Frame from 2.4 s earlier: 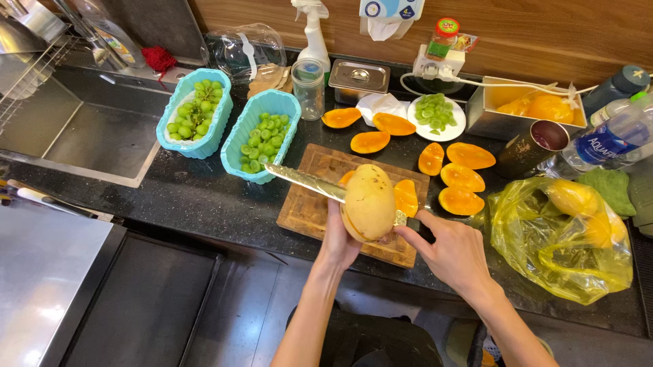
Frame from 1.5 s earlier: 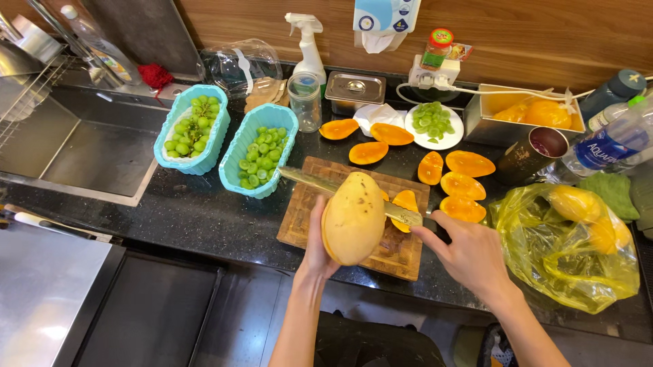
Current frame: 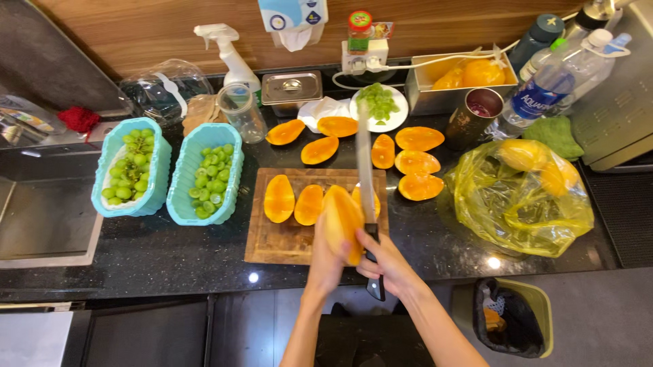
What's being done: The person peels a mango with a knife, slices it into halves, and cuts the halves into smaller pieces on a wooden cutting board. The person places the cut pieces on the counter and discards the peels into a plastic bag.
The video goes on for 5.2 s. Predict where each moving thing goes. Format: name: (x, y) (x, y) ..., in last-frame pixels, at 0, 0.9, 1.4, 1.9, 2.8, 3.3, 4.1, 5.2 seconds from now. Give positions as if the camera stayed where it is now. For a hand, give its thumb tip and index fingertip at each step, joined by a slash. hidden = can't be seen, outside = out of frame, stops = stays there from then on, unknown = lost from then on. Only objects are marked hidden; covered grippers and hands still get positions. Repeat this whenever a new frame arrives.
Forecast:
long knife with black handle: (367, 194) (382, 228) (366, 232) (383, 224) (361, 204) (356, 204) (356, 204) (403, 173)
yellow mango with dark specks: (343, 224) (360, 204) (356, 205) (348, 207) (371, 209) (359, 210) (356, 222) hidden
left hand: (342, 235)/(327, 204) (328, 201)/(347, 185) (327, 207)/(339, 186) (315, 201)/(332, 178) (339, 190)/(363, 167) (327, 190)/(355, 168) (316, 218)/(363, 184) (282, 214)/(244, 216)
right hand: (364, 227)/(351, 236) (433, 241)/(420, 214) (421, 241)/(407, 199) (424, 234)/(417, 187) (418, 225)/(405, 180) (413, 219)/(404, 172) (413, 218)/(412, 167) (423, 204)/(441, 182)

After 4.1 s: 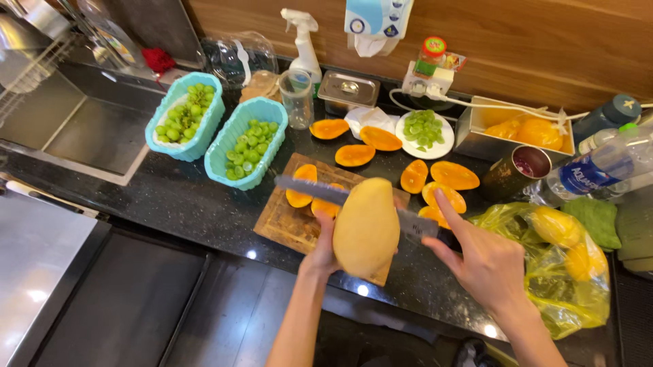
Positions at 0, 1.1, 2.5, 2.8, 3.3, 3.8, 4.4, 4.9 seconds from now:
long knife with black handle: (372, 210) (426, 201) outside (449, 209) (410, 165) (414, 175) (441, 184) (433, 205)
orange mango half: (301, 185) (301, 185) (301, 185) (301, 185) (301, 185) (313, 183) (401, 155) (406, 163)
orange mango half: (328, 202) (328, 202) (328, 202) (328, 202) (328, 202) (328, 202) (328, 202) (342, 196)
orange mango half: (386, 214) (386, 214) (386, 214) (386, 214) (386, 214) (388, 210) (421, 216) (441, 244)
orange mango half: hidden (279, 186) (333, 215) (292, 199) (322, 143) (312, 137) stops
orange mango half: (329, 128) (329, 128) (329, 128) (329, 128) (334, 127) (344, 131) stops
left hand: (331, 209)/(384, 194) (298, 199)/(263, 189) (370, 244)/(357, 233) (315, 219)/(272, 187) (328, 161)/(316, 126) (327, 167)/(300, 159) (397, 171)/(405, 143) (345, 215)/(344, 167)
right hand: (422, 243)/(437, 194) (436, 236)/(461, 222) (637, 345)/(635, 362) (456, 258)/(461, 264) (400, 198)/(406, 207) (392, 205)/(416, 216) (405, 221)/(440, 222) (405, 222)/(422, 229)

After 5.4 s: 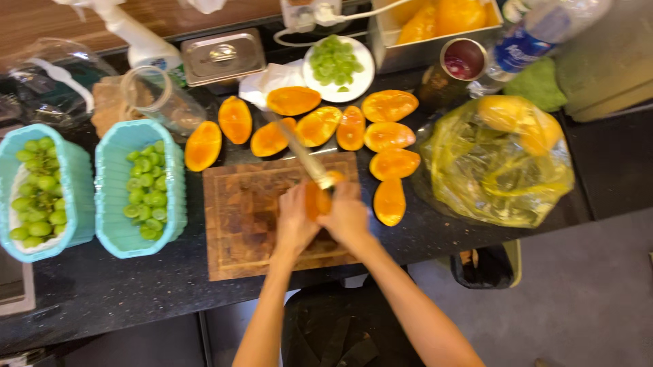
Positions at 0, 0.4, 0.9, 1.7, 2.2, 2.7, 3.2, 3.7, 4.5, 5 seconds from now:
long knife with black handle: (309, 163) (455, 171) (614, 147) (622, 166) (475, 184) (273, 246) (220, 285) (235, 283) (245, 280) (265, 277)
yellow mango with brown blemishes: (505, 113) (505, 113) (520, 118) (517, 126) (411, 214) (230, 212) (232, 210) (249, 211) stops
orange mango half: (311, 201) (428, 186) (439, 195) stops
orange mango half: (329, 190) (447, 216) (468, 223) stops
left hand: (325, 213)/(307, 179) (431, 203)/(426, 170) (516, 135)/(527, 99) (591, 110)/(536, 133) (406, 238)/(433, 210) (165, 226)/(217, 202) (180, 227)/(228, 206) (188, 225)/(244, 204) (187, 236)/(225, 208) (191, 239)/(229, 213)
right hand: (319, 217)/(339, 184) (438, 229)/(462, 210) (596, 194)/(589, 193) (606, 192)/(586, 196) (467, 236)/(444, 240) (311, 282)/(304, 235) (285, 299)/(266, 237) (300, 295)/(276, 236) (307, 291)/(293, 226) (322, 292)/(310, 239)

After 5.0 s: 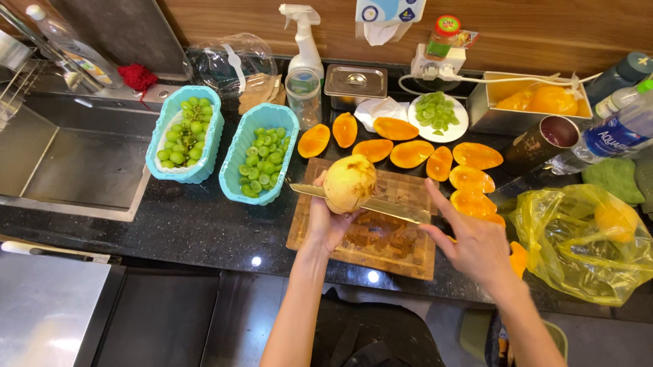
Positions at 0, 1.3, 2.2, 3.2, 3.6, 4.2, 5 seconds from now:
long knife with black handle: (380, 207) (388, 215) (372, 207) (393, 200) (383, 187) (393, 174) (471, 170)
yellow mango with brown blemishes: (349, 183) (357, 189) (350, 187) (352, 187) (348, 190) (347, 178) (419, 190)
left hand: (318, 176)/(344, 170) (328, 176)/(357, 171) (318, 184)/(351, 174) (316, 182)/(345, 171) (317, 177)/(352, 170) (319, 168)/(371, 176) (435, 198)/(404, 185)
right hand: (418, 231)/(427, 183) (428, 244)/(453, 240) (404, 230)/(433, 227) (430, 235)/(454, 235) (418, 217)/(441, 213) (427, 202)/(456, 198) (480, 206)/(463, 218)

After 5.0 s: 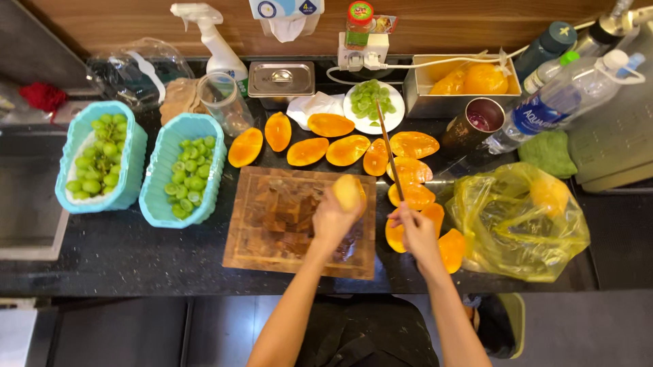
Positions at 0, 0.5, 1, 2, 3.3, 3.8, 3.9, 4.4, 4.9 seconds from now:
long knife with black handle: (393, 168) (357, 181) (262, 233) (239, 243) (255, 238) (277, 233) (278, 231) (271, 222) (237, 201)
yellow mango with brown blemishes: (346, 194) (310, 215) (288, 196) (283, 190) (306, 207) (295, 205) (293, 206) (293, 208) (312, 208)
left hand: (362, 201)/(331, 190) (320, 217)/(297, 195) (237, 202)/(265, 189) (183, 207)/(214, 181) (212, 211)/(250, 190) (197, 203)/(242, 181) (197, 201)/(242, 180) (204, 201)/(247, 180) (185, 231)/(274, 209)
right hand: (403, 205)/(391, 217) (337, 225)/(340, 202) (314, 252)/(306, 222) (277, 265)/(278, 221) (306, 274)/(321, 256) (321, 271)/(337, 250) (322, 269)/(338, 249) (314, 256)/(329, 239) (295, 239)/(310, 214)

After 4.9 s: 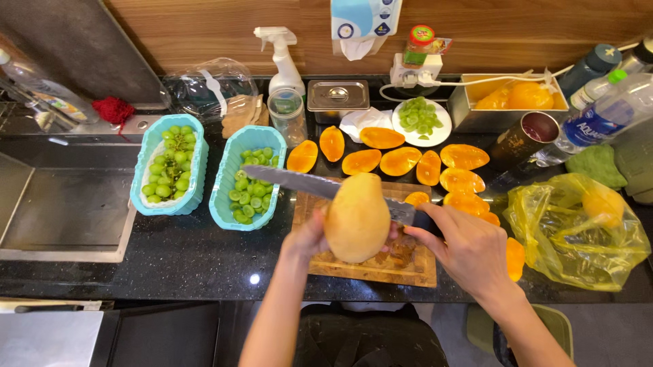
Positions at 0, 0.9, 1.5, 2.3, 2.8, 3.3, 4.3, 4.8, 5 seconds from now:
long knife with black handle: (352, 196) (579, 182) outside outside outside outside (467, 164) outside outside
yellow mango with brown blemishes: (357, 217) (550, 310) (633, 350) (499, 334) stops
smooth yellow mango: (603, 206) (603, 206) (603, 206) (623, 204) (641, 215) outside (403, 217) (494, 268) (562, 310)
orange mango half: hidden (344, 195) (343, 212) stops
yellow plastic bag: (573, 230) (573, 230) (573, 230) (573, 230) (568, 240) outside (644, 239) stops
left hand: (322, 219)/(383, 204) (369, 207)/(339, 181) outside/(626, 321) (610, 218)/(605, 186) (638, 208)/(616, 216) (642, 221)/(639, 211) (362, 198)/(406, 194) (463, 234)/(498, 244) (530, 278)/(559, 282)
right hand: (411, 231)/(425, 208) (595, 232)/(580, 239) outside outside (652, 229)/outside outside (442, 232)/(444, 222) outside outside

